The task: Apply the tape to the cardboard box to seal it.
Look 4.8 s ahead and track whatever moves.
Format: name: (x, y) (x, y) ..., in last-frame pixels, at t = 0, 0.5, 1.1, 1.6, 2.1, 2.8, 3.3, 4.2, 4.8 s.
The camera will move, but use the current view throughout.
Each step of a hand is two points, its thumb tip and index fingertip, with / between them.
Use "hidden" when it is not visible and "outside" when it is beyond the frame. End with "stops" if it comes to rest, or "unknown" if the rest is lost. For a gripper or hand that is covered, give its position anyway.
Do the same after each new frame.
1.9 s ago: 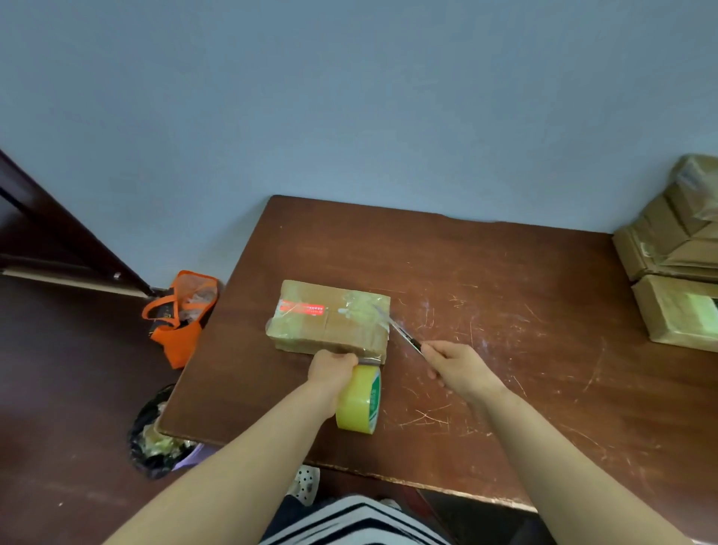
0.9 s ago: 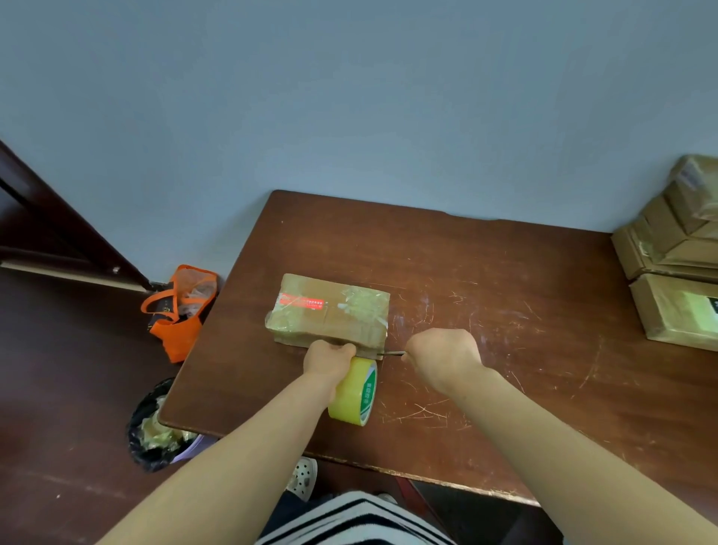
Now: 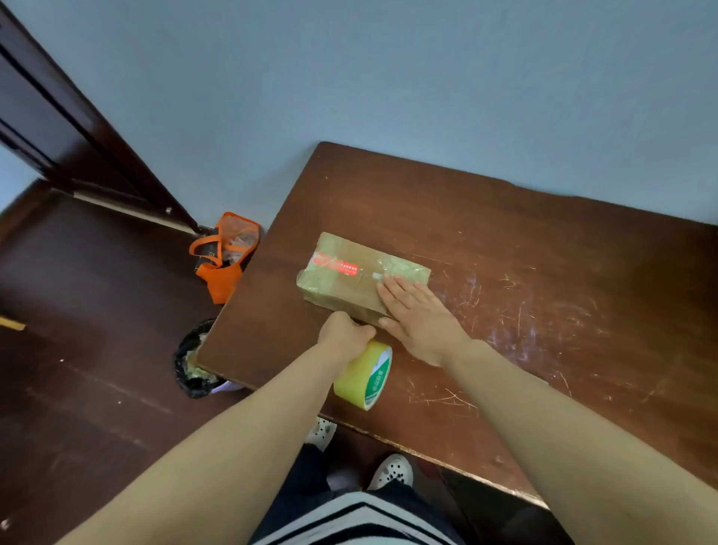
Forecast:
yellowish packing tape roll: (363, 375) (364, 362) (435, 331) (476, 333) (474, 333) (470, 326) (477, 298) (520, 302) (520, 302)
left hand: (368, 331)/(365, 346) (371, 320)/(373, 323) (460, 297)/(456, 279) (500, 286)/(498, 298) (498, 287)/(497, 301) (492, 296)/(508, 300) (474, 271)/(491, 264) (392, 321)/(392, 241) (371, 262)/(340, 208)
right hand: (382, 315)/(379, 277) (399, 327)/(376, 280) (467, 289)/(467, 298) (504, 290)/(507, 301) (508, 299)/(505, 295) (511, 288)/(508, 295) (486, 308)/(502, 278) (401, 262)/(411, 249) (410, 273)/(436, 257)

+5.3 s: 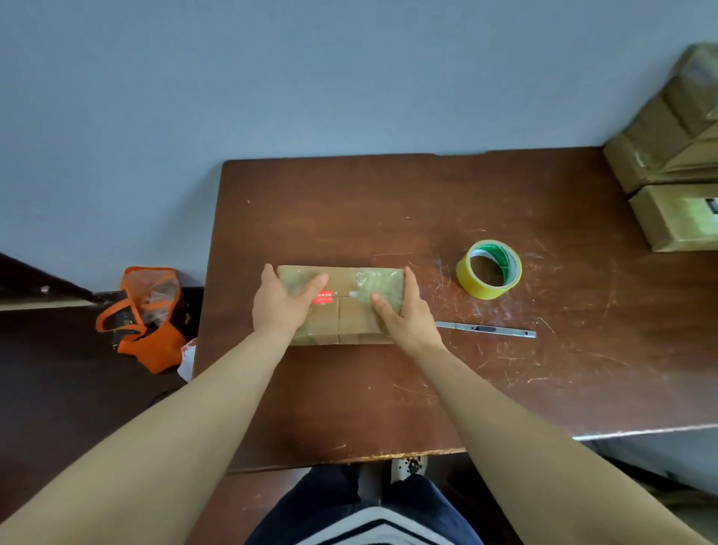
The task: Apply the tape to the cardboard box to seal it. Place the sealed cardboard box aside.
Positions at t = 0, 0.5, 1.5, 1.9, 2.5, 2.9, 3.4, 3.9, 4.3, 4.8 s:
small cardboard box with red sticker: (340, 305) (420, 240) (689, 208) outside outside stops
yellowish packing tape roll: (489, 270) (489, 270) (489, 270) (489, 270) (489, 270) (489, 270) (487, 268) (576, 190) (602, 184) (598, 184)
slim metal utility knife: (482, 329) (482, 329) (482, 329) (482, 329) (482, 329) (482, 329) (482, 329) (515, 304) (545, 185) (615, 177)
left hand: (322, 268)/(270, 264) (357, 180)/(351, 170) (673, 156)/(648, 174) outside/(697, 170) outside/(693, 182) (574, 219)/(556, 199) (511, 335)/(507, 312) (524, 301)/(520, 290) (536, 171)/(541, 170) (613, 199)/(605, 195)
right hand: (376, 289)/(407, 263) (495, 229)/(484, 240) outside outside outside (674, 207)/(650, 197) (521, 278)/(504, 279) (597, 205)/(581, 200) (622, 209)/(608, 180) (624, 166)/(603, 167)

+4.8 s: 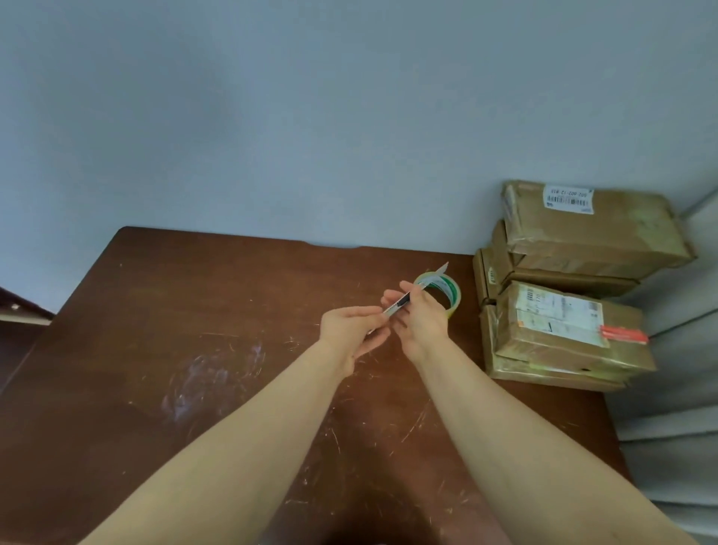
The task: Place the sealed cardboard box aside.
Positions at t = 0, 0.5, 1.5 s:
slim metal utility knife: (407, 297) (389, 311) (398, 317)
left hand: (388, 320)/(385, 314) (386, 330)/(388, 324) (355, 323)/(362, 317)
right hand: (415, 287)/(399, 285) (385, 305)/(384, 297) (394, 323)/(404, 328)

